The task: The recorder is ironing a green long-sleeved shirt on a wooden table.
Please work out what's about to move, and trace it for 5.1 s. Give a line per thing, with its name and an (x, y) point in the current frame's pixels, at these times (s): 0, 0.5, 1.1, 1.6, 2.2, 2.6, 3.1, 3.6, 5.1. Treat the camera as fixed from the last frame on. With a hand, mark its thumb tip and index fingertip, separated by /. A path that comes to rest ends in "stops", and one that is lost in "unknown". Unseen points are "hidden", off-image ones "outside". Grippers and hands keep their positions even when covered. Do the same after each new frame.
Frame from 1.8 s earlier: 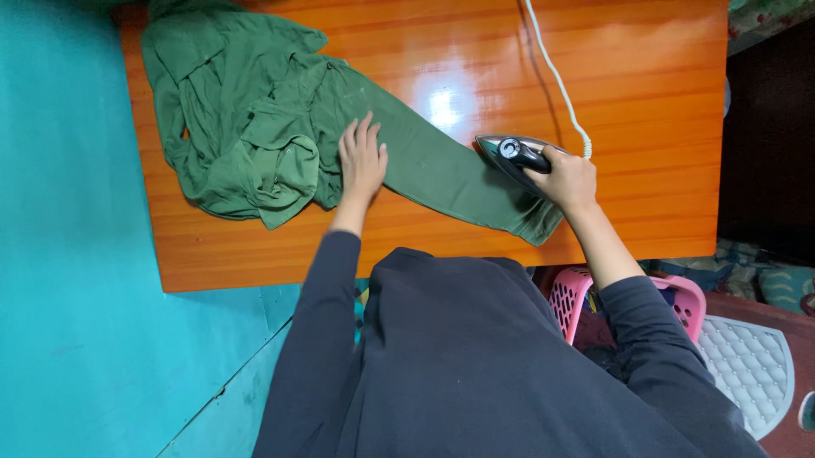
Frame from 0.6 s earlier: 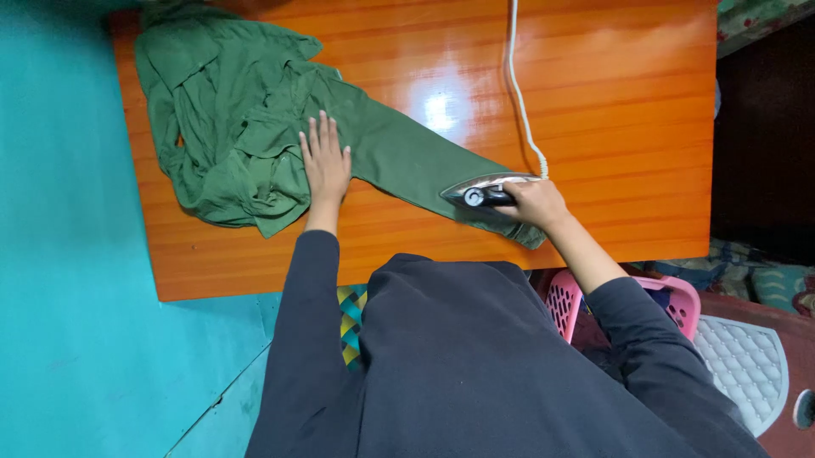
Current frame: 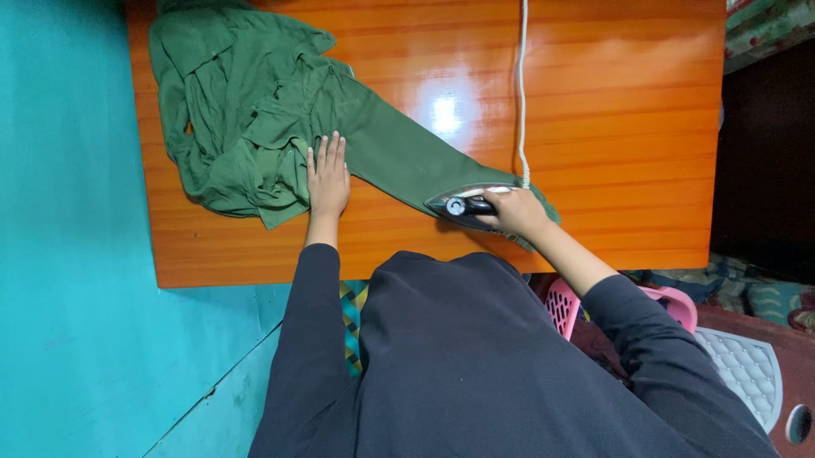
black and teal clothes iron: (474, 207) (448, 201) (450, 204) (482, 186) (418, 162) (438, 189) (489, 191) (428, 187) (360, 119)
left hand: (344, 164)/(341, 136) (344, 166)/(341, 140) (342, 166)/(340, 139) (345, 173)/(341, 146) (350, 187)/(341, 162) (351, 186)/(342, 161) (352, 185)/(344, 160) (352, 187)/(342, 163) (309, 139)/(303, 103)
right hand: (478, 217)/(486, 199) (451, 211)/(459, 193) (449, 212)/(457, 193) (483, 187)/(494, 169) (420, 167)/(428, 150) (442, 196)/(445, 176) (493, 196)/(498, 174) (431, 191)/(434, 170) (348, 115)/(375, 107)

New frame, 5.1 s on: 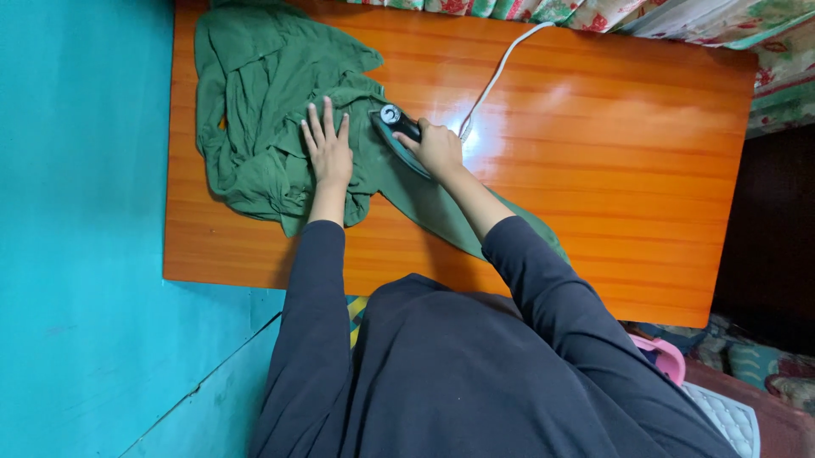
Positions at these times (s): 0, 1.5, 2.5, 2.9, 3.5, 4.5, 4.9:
black and teal clothes iron: (404, 137) (509, 230) (607, 252) (685, 205) (714, 170) (697, 192) (712, 190)
green long-sleeved shirt: (295, 130) (295, 130) (295, 130) (295, 130) (316, 131) (318, 146) (321, 140)
left hand: (345, 148)/(345, 112) (419, 179)/(418, 149) (455, 200)/(455, 170) (479, 200)/(490, 183) (516, 218)/(522, 214) (428, 256)/(420, 256) (415, 250)/(400, 229)
right hand: (394, 133)/(420, 128) (486, 229)/(499, 212) (551, 242)/(560, 224) (664, 195)/(670, 185) (693, 177)/(710, 171) (664, 206)/(685, 207) (571, 189)/(581, 179)

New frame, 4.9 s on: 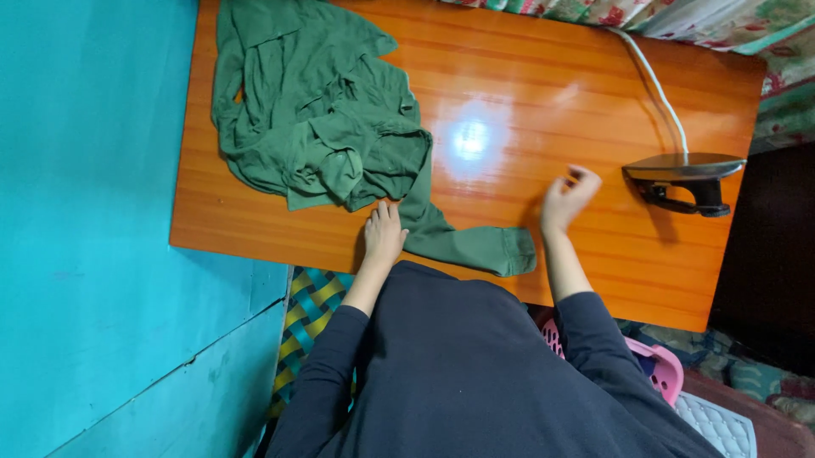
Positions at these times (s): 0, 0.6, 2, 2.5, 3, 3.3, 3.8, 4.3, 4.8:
green long-sleeved shirt: (325, 121) (330, 112) hidden (478, 132) (492, 144) (487, 141) (459, 153) (450, 151) (451, 128)
right hand: (563, 179)/(573, 169) (320, 192)/(306, 186) unknown

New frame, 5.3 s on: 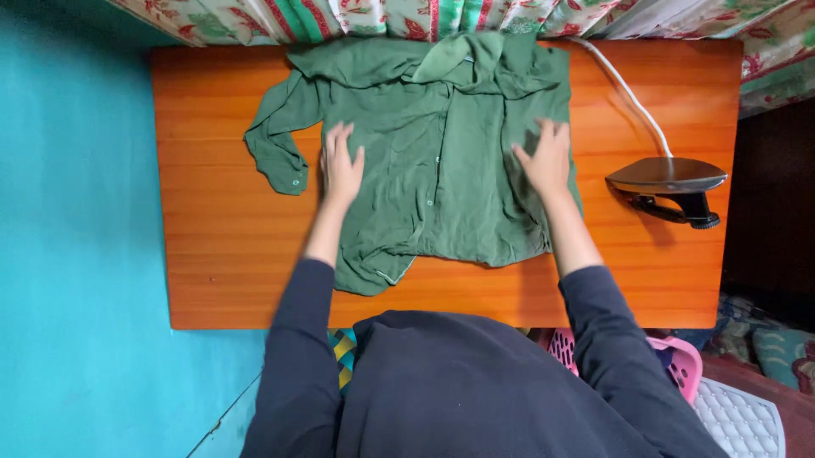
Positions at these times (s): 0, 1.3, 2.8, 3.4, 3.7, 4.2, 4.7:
green long-sleeved shirt: (439, 153) (441, 161) (440, 177) stops
left hand: (361, 151)/(347, 125) (346, 241)/(339, 229) (405, 266)/(399, 252) (447, 278)/(442, 272) (436, 272)/(435, 267) (309, 272)/(293, 272) (317, 271)/(302, 274)
right hand: (514, 149)/(540, 119) (536, 204)/(542, 211) (451, 294)/(454, 274) (471, 274)/(473, 274) (462, 282)/(462, 280) (562, 239)/(580, 233) (587, 244)/(602, 243)

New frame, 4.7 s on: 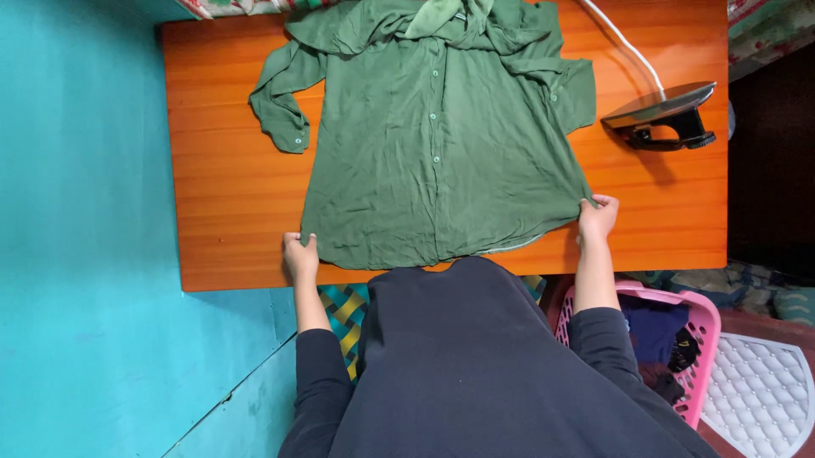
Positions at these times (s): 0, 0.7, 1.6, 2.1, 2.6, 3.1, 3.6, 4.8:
left hand: (313, 232)/(299, 236) (317, 241)/(293, 238) (396, 204)/(390, 182) (354, 108)/(337, 84) (338, 96)/(313, 78) (306, 79)/(302, 67) (401, 148)/(383, 116) (303, 228)/(287, 230)
right hand: (585, 197)/(600, 195) (561, 214)/(571, 203) (465, 227)/(459, 196) (502, 95)/(514, 71) (518, 88)/(530, 63) (485, 90)/(503, 55) (460, 137)/(474, 98) (578, 198)/(589, 196)

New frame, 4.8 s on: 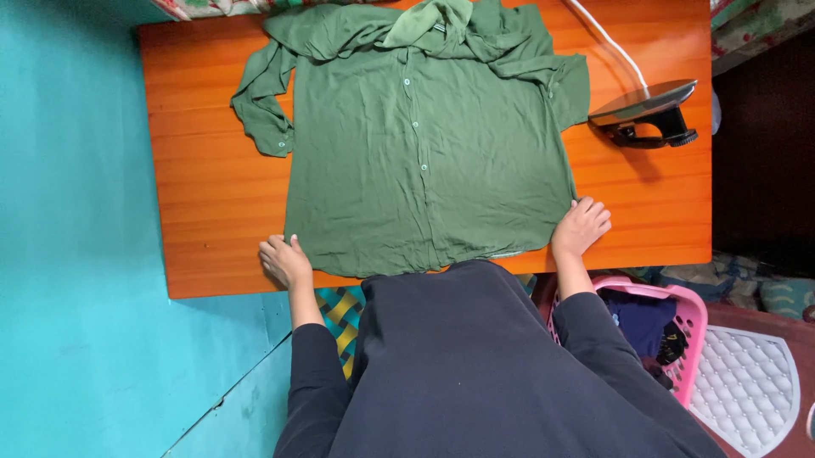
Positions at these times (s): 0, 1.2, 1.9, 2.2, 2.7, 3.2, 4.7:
black and teal clothes iron: (646, 114) (646, 114) (646, 114) (634, 106) (560, 128) (469, 165) (457, 160)
left hand: (295, 235)/(279, 236) (438, 245)/(421, 233) (439, 230)/(431, 197) (434, 241)/(429, 199) (439, 252)/(438, 227) (447, 263)/(443, 255) (407, 189)/(381, 157)
right hand: (571, 201)/(583, 199) (530, 201)/(545, 178) (601, 156)/(645, 143) (631, 124)/(643, 112) (579, 124)/(590, 99) (475, 166)/(478, 142) (455, 162)/(476, 156)

